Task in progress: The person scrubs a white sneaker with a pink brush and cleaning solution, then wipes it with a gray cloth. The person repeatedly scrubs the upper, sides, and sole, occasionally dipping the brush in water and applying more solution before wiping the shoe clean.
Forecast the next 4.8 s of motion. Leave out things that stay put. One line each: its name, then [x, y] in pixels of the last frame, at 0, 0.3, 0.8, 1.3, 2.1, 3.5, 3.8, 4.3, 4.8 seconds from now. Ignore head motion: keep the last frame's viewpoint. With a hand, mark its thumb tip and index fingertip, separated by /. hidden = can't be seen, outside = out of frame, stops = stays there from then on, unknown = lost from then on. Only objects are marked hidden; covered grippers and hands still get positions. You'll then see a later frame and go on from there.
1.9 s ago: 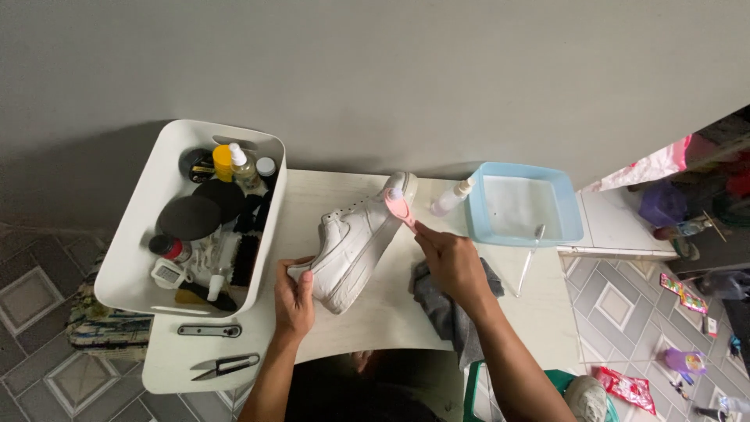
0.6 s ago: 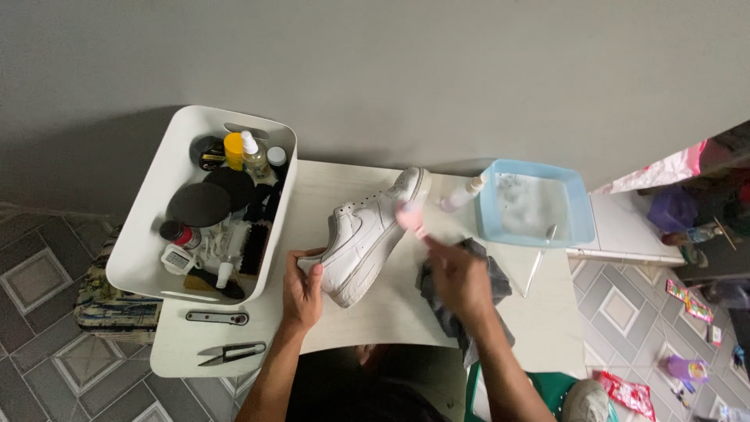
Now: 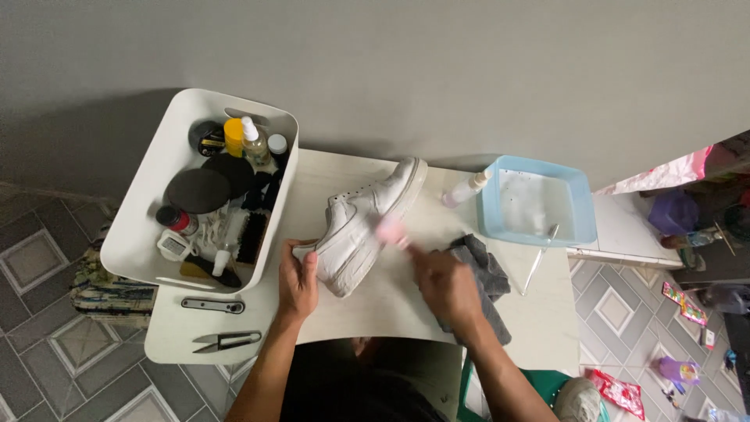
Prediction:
white sneaker: [362, 229] [362, 233] [364, 237] [371, 238] [353, 226] [355, 234] [351, 235] [347, 231] [353, 235]
pink scrub brush: [409, 246] [419, 231] [438, 209] [420, 235] [390, 245] [394, 240] [374, 249] [356, 287] [351, 303]
left hand: [311, 257]/[309, 250] [312, 257]/[311, 250] [318, 261]/[313, 252] [328, 267]/[316, 257] [323, 280]/[313, 270] [305, 269]/[303, 263] [289, 270]/[300, 263] [284, 268]/[299, 262] [292, 272]/[308, 265]
right hand: [415, 261]/[414, 268] [427, 249]/[419, 242] [435, 231]/[423, 230] [425, 253]/[417, 247] [400, 258]/[395, 245] [395, 266]/[388, 254] [374, 268]/[366, 265] [375, 282]/[366, 278] [368, 287]/[367, 288]

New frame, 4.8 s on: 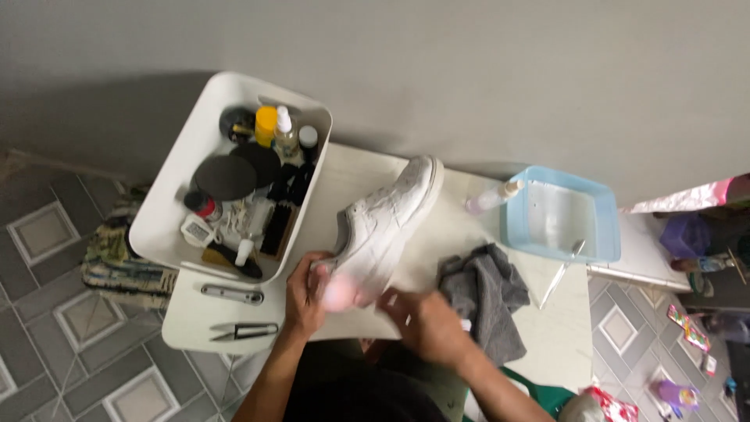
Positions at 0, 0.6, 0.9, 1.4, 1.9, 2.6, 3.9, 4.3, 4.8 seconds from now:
white sneaker: [381, 231] [374, 227] [376, 225] [376, 225] [384, 225] [378, 268] stops
pink scrub brush: [375, 300] [401, 271] [416, 260] [420, 249] [452, 248] [440, 264] [463, 235] [439, 259] [445, 251]
left hand: [318, 264]/[332, 258] [313, 261]/[328, 254] [313, 257]/[327, 254] [318, 260]/[326, 252] [397, 279]/[360, 237] [366, 320]/[357, 274] stops
right hand: [394, 285]/[392, 286] [418, 256]/[421, 261] [433, 255]/[427, 252] [434, 248]/[434, 253] [460, 266]/[456, 255] [459, 273]/[450, 258] [469, 243]/[470, 260] [459, 255]/[463, 277] [466, 245]/[467, 266]

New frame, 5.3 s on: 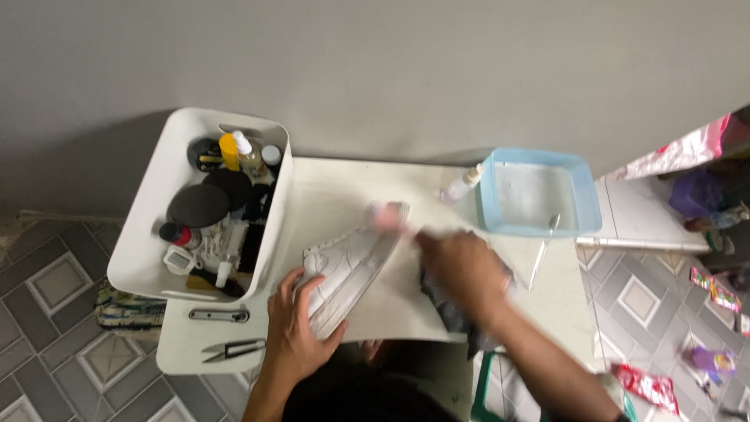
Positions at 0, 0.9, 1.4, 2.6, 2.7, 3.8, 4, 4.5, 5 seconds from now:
pink scrub brush: [415, 236] [395, 267] [422, 241] [521, 241] [514, 242] [542, 238] [529, 241] [520, 239] [531, 236]
left hand: [343, 322]/[323, 282] [342, 321]/[309, 277] [341, 322]/[309, 277] [354, 323]/[321, 277] [366, 307]/[337, 265] [399, 272]/[384, 226] stops
right hand: [411, 241]/[423, 260] [407, 265]/[417, 281] [424, 258]/[428, 261] [523, 261]/[510, 262] [522, 262]/[512, 255] [545, 269]/[527, 259] [541, 269]/[517, 266] [533, 264]/[535, 256] [537, 265]/[545, 249]

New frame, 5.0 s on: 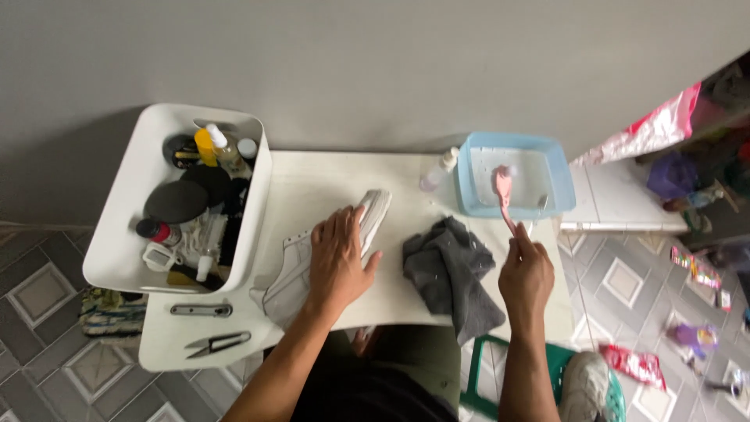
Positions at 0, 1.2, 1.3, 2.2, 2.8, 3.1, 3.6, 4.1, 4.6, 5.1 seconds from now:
white sneaker: [327, 258] [365, 197] [362, 195] [356, 199] [363, 192] [346, 202] [328, 220] stops
pink scrub brush: [507, 213] [434, 248] [422, 262] [420, 239] [402, 254] [417, 228] [385, 247] [387, 259] [384, 257] [386, 253]
left hand: [379, 253]/[362, 208] [382, 229]/[362, 198] [381, 227]/[356, 198] [376, 228]/[358, 195] [373, 225]/[355, 195] [360, 232]/[330, 211] [339, 254]/[304, 240] [334, 259]/[299, 243] [338, 258]/[303, 242] [348, 256]/[286, 221]
right hand: [514, 241]/[521, 225] [446, 273]/[444, 247] [437, 279]/[435, 252] [433, 265]/[430, 241] [422, 270]/[418, 246] [419, 256]/[427, 271] [390, 269]/[398, 273] [391, 276]/[386, 266] [388, 272]/[382, 257] [391, 271]/[385, 259]

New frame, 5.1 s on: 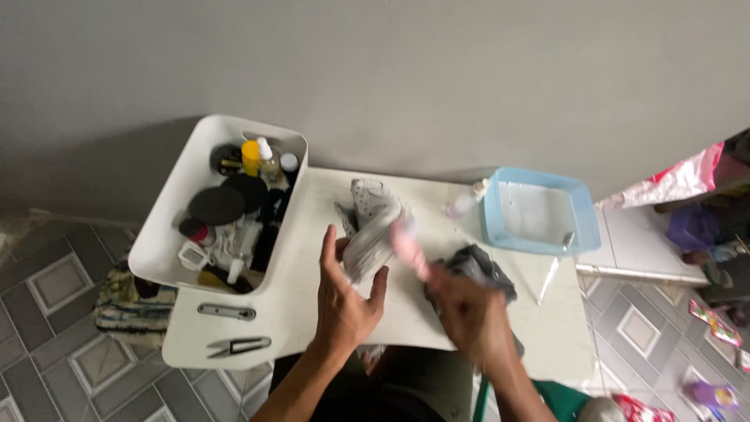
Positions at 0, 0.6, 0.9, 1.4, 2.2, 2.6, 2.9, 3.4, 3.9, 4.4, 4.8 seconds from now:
white sneaker: [374, 231] [390, 237] [397, 237] [387, 223] [374, 222] [399, 218] [402, 222] [402, 215] [395, 217] [388, 214] [384, 218]
pink scrub brush: [424, 272] [439, 249] [442, 242] [475, 229] [453, 227] [503, 217] [525, 202] [522, 178] [505, 175] [492, 175] [449, 194]
left hand: [385, 271]/[333, 231] [407, 288]/[413, 240] [407, 293]/[432, 235] [409, 245]/[386, 230] [386, 228]/[377, 197] [422, 236]/[410, 197] [429, 237]/[415, 195] [429, 232]/[423, 194] [418, 229]/[407, 194] [414, 223]/[401, 189] [405, 226]/[394, 193]
right hand: [430, 289]/[422, 278] [446, 262]/[436, 242] [451, 263]/[434, 241] [478, 250]/[463, 237] [450, 239]/[445, 205] [495, 208]/[466, 228] [475, 196]/[482, 228] [454, 195]/[458, 221] [442, 189]/[446, 216] [410, 199]/[433, 219] [417, 191]/[433, 218]

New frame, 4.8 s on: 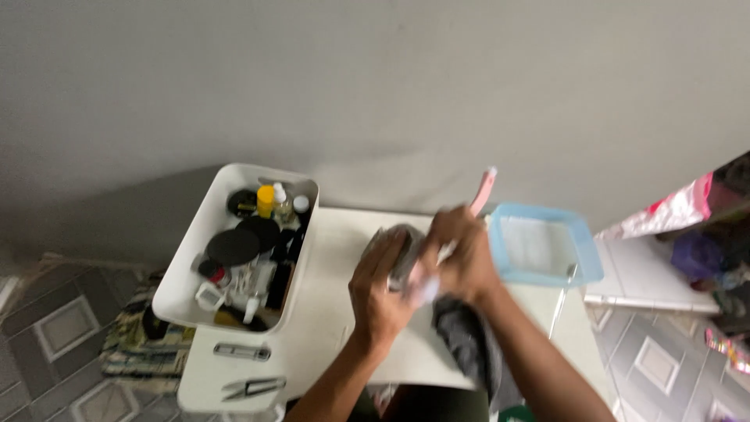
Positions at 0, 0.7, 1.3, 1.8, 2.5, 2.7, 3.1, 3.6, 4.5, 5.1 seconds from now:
white sneaker: [396, 258] [371, 281] [360, 290] [344, 301] [354, 294] [348, 303] [353, 300] [364, 296] stops
pink scrub brush: [455, 234] [414, 252] [390, 241] [376, 262] [390, 245] [380, 263] [384, 262] [407, 243] [405, 243] [389, 242]
left hand: [416, 264]/[405, 235] [377, 295]/[361, 273] [349, 321]/[341, 293] [341, 327]/[330, 303] [342, 333]/[332, 312] [341, 332]/[332, 311] [341, 332]/[335, 312] [345, 337]/[337, 312] [339, 339]/[334, 322] [343, 322]/[337, 306]
right hand: [426, 232]/[441, 257] [397, 259]/[404, 271] [360, 277]/[373, 275] [357, 280]/[365, 286] [363, 267]/[379, 267] [368, 273]/[368, 279] [370, 270]/[377, 276] [383, 253]/[396, 255] [383, 256]/[377, 262] [347, 270]/[356, 277]

